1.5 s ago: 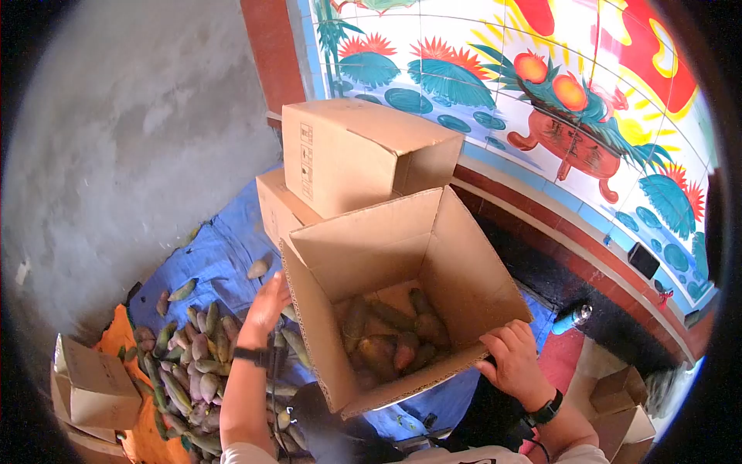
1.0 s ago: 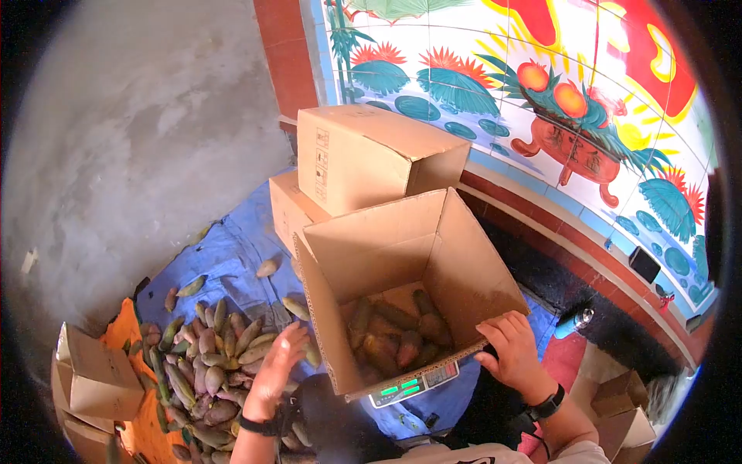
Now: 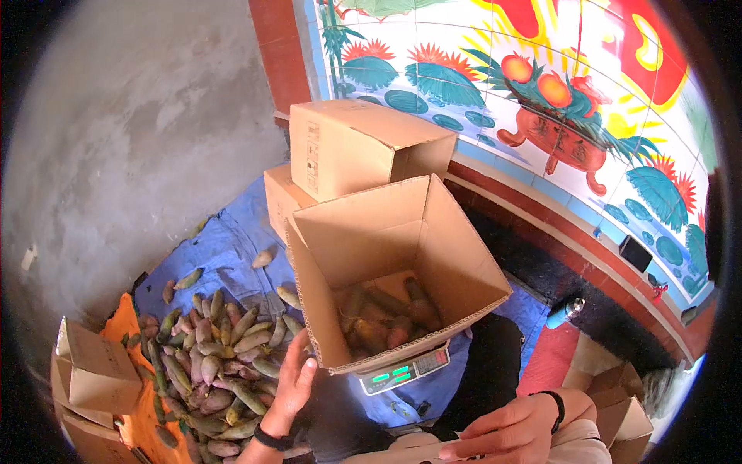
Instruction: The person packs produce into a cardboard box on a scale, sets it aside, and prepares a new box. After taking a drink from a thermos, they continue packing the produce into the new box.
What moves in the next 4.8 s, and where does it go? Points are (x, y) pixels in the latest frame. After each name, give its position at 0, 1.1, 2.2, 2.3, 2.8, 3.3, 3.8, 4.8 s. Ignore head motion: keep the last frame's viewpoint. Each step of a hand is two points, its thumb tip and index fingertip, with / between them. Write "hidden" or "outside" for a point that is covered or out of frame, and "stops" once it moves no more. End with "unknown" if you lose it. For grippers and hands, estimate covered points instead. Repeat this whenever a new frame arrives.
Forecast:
left hand: (314, 360)/(305, 332) (318, 353)/(312, 332) (312, 360)/(308, 336) (310, 361)/(308, 337) (310, 363)/(308, 339) (308, 366)/(303, 342) (322, 371)/(310, 343) (338, 380)/(321, 341)
right hand: outside (515, 454)/outside (440, 364)/(426, 338) (443, 348)/(437, 317) (445, 342)/(444, 322) (447, 345)/(446, 328) stops

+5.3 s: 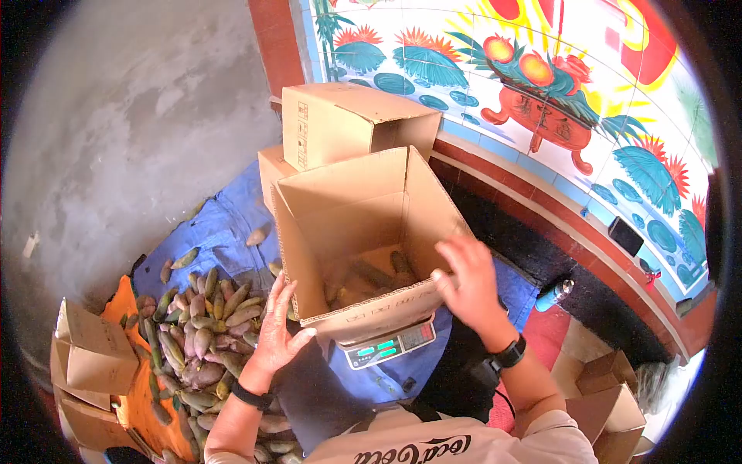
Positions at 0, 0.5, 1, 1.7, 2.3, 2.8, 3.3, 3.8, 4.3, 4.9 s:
left hand: (319, 332)/(294, 282) (321, 325)/(303, 285) (316, 312)/(286, 289) (326, 329)/(288, 274) (309, 306)/(285, 265) (307, 282)/(282, 245) (303, 286)/(284, 245) (352, 288)/(343, 251) (353, 300)/(357, 272) (354, 303)/(361, 273)
right hand: (441, 274)/(446, 246) (458, 247)/(464, 223) (430, 278)/(443, 270) (434, 296)/(450, 285) (428, 269)/(437, 264) (373, 199)/(365, 179) (367, 184)/(354, 151) (369, 182)/(357, 152) (434, 194)/(435, 175) (434, 179)/(429, 161)

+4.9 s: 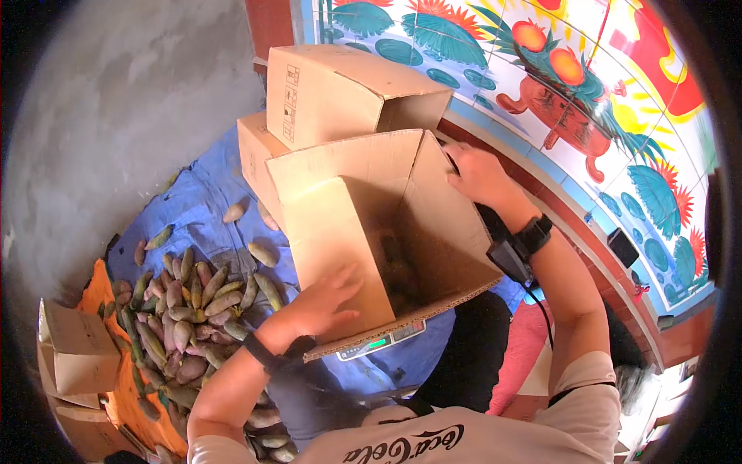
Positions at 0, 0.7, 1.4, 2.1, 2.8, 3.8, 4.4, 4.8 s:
large open cardboard box: (383, 241) (377, 240) (383, 250) (382, 253) (374, 246) (369, 255) (367, 250) (368, 249)
left hand: (356, 316)/(363, 280) (355, 328)/(362, 293) (356, 335)/(361, 300) (357, 343)/(357, 302) (359, 340)/(361, 299) (360, 335)/(361, 297) (345, 288)/(353, 280) (344, 289)/(352, 286)
right hand: (454, 175)/(449, 152) (405, 138)/(417, 128) (418, 156)/(430, 148) (447, 225)/(457, 216) (399, 266)/(406, 239) (431, 344)/(395, 304) (408, 308)/(385, 286) (413, 317)/(389, 288)

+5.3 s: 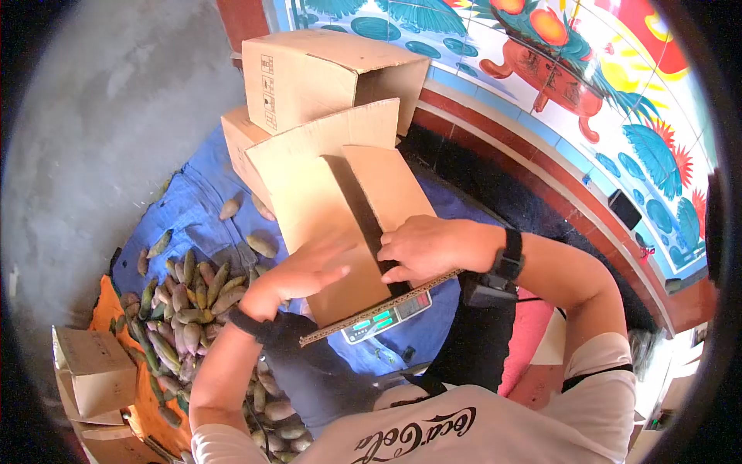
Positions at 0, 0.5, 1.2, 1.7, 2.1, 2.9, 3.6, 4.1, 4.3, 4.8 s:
large open cardboard box: (354, 223) (364, 222) (356, 220) (361, 224) (357, 232) (350, 232) (363, 225) (367, 202) (375, 210) (388, 209)
left hand: (350, 271)/(354, 244) (319, 278)/(297, 272) (300, 312)/(265, 292) (294, 307)/(277, 296) (297, 309)/(280, 291) (300, 315)/(279, 264) (243, 327)/(236, 287) (286, 388)/(280, 385) (287, 397)/(278, 396) (266, 434)/(256, 429)
right hand: (393, 281)/(396, 261) (462, 263)/(479, 215) (415, 237)/(445, 229) (394, 215)/(410, 206) (428, 263)/(451, 252) (461, 283)/(462, 256) (496, 238)/(488, 226) (502, 240)/(497, 231) (501, 240)/(498, 230) (503, 248)/(504, 243)

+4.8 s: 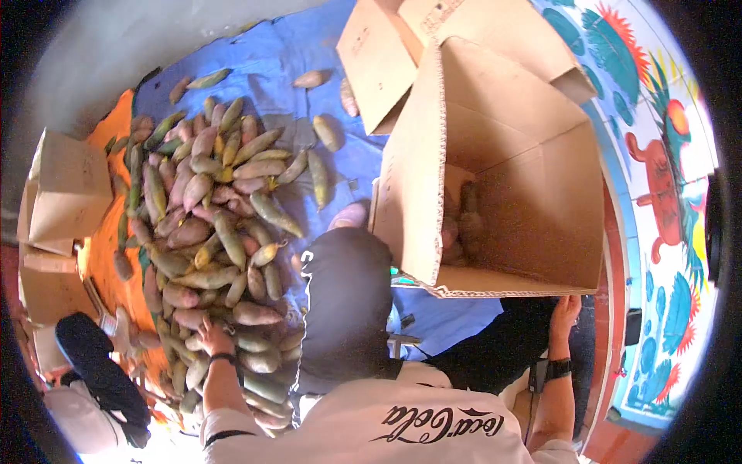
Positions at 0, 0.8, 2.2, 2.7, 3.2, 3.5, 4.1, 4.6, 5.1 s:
left hand: (223, 334)/(214, 324) (217, 290)/(213, 288) (338, 197)/(347, 178) (258, 251)/(256, 248) (260, 291)/(256, 286) (254, 292)/(242, 283) (242, 301)/(231, 298) (263, 300)/(260, 301) (280, 223)/(269, 191)
right hand: (565, 289)/(564, 284) (560, 286)/(563, 275) (561, 288)/(562, 285) (555, 286)/(556, 280) (553, 284)/(553, 279) stops

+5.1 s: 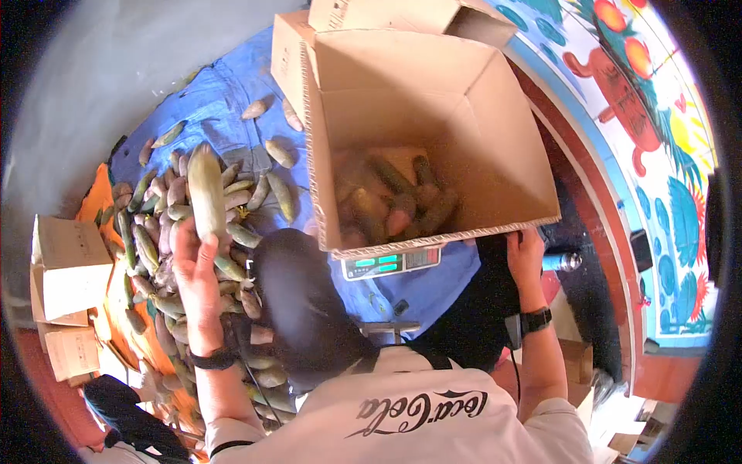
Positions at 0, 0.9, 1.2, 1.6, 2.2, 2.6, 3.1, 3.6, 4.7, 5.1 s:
large open cardboard box: (420, 148) (421, 140) (423, 148) (432, 157) (441, 162) (429, 153) (412, 152) (414, 149) stops
thick greenish sweet potato: (206, 194) (370, 213) stops
long yellow-green sweet potato: hidden hidden hidden hidden hidden (249, 293) (251, 129) (426, 168) stops
left hand: (209, 235)/(201, 214) (211, 262)/(212, 260) (252, 289)/(252, 289) (265, 278)/(262, 268) (264, 288)/(260, 289) (252, 291)/(248, 292) (154, 200)/(187, 212) (243, 200)/(245, 181) (246, 308)/(246, 308) (248, 323)/(248, 322)
right hand: (513, 230)/(516, 223) (515, 232)/(516, 224) (518, 233)/(520, 227) (515, 241)/(523, 233) (513, 255)/(526, 243) (509, 238)/(513, 233) (512, 232)/(514, 226) (514, 232)/(517, 224) stops

